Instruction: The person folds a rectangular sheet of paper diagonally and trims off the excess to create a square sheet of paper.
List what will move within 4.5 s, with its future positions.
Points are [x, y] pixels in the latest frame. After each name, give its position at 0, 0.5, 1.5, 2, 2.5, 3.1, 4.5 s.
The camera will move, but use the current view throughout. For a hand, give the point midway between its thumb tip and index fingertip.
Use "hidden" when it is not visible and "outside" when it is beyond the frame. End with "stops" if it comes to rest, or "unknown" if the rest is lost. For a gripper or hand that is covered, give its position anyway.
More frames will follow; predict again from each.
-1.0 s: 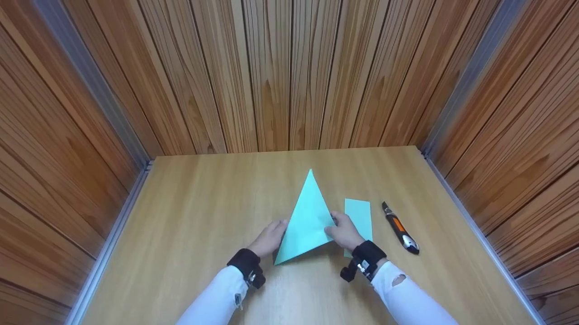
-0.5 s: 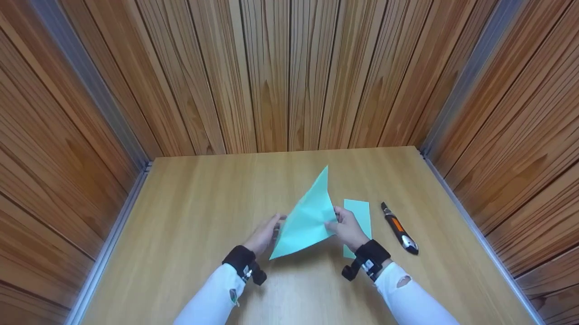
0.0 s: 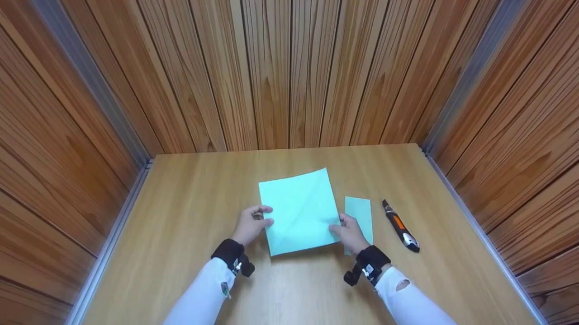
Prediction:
large mint green paper sheet: [299, 213] [296, 226] [298, 230] [297, 229] [297, 229] [297, 229] [289, 226]
narrow mint green paper strip: [359, 225] [359, 225] [359, 225] [359, 225] [359, 225] [359, 225] [339, 223]
left hand: [278, 216] [274, 227] [303, 239] [304, 239] [299, 241] [278, 265] [282, 239]
right hand: [333, 224] [333, 241] [334, 246] [314, 236] [303, 233] [317, 216] [340, 214]

